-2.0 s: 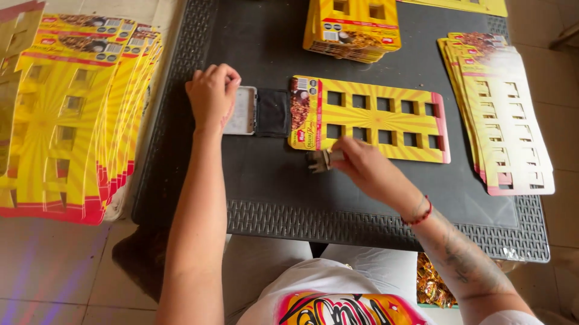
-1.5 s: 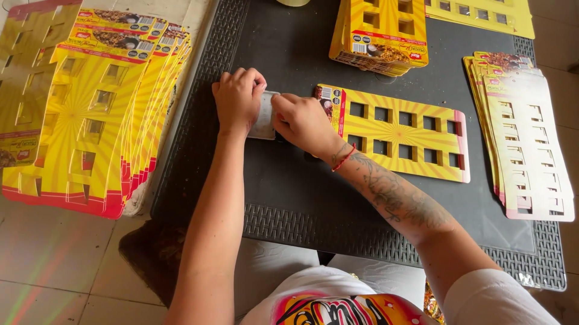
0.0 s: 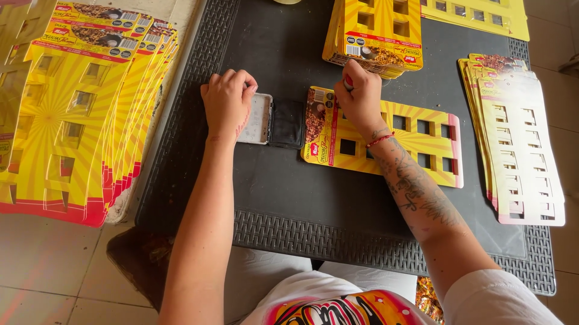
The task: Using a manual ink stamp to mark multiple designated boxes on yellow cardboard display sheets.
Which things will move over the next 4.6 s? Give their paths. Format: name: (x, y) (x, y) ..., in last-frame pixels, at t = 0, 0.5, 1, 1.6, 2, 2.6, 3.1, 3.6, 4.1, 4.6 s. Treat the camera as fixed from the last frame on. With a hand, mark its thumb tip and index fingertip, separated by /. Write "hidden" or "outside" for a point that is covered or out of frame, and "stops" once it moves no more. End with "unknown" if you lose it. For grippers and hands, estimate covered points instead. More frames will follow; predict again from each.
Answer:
red-topped ink stamp: (348, 88) (348, 90) (361, 151) (337, 205) (337, 205) (337, 205) (334, 201) (281, 118) (285, 117) (308, 108)
yellow cardboard display sheet: (385, 136) (385, 136) (385, 136) (385, 136) (387, 136) outside (520, 146) stops
right hand: (343, 82)/(348, 84) (342, 83)/(347, 85) (377, 148)/(374, 148) (405, 176)/(408, 152) (411, 175)/(416, 156) (536, 153)/(575, 153) (343, 208)/(346, 198) (267, 108)/(276, 108) (278, 111)/(284, 115) (303, 104)/(308, 107)

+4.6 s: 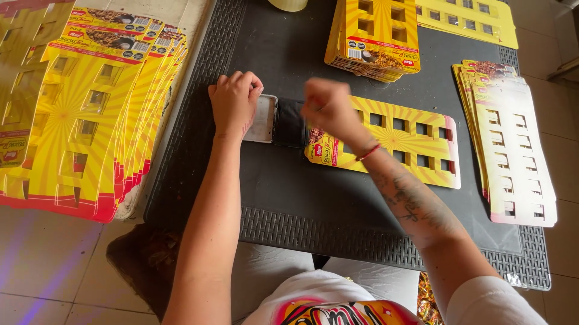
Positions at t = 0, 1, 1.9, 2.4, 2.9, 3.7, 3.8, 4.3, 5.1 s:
red-topped ink stamp: (312, 109) (352, 94) (363, 96) (342, 210) (342, 210) (342, 210) (342, 210) (327, 124) (285, 100)
yellow cardboard display sheet: (385, 141) (385, 141) (385, 141) (385, 141) (387, 137) (514, 152) stops
right hand: (308, 105)/(313, 108) (347, 91)/(354, 91) (361, 85)/(366, 87) (375, 188)/(382, 170) (409, 173)/(410, 152) (475, 167)/(510, 149) (408, 182)/(431, 156) (321, 122)/(328, 121) (281, 100)/(288, 97)

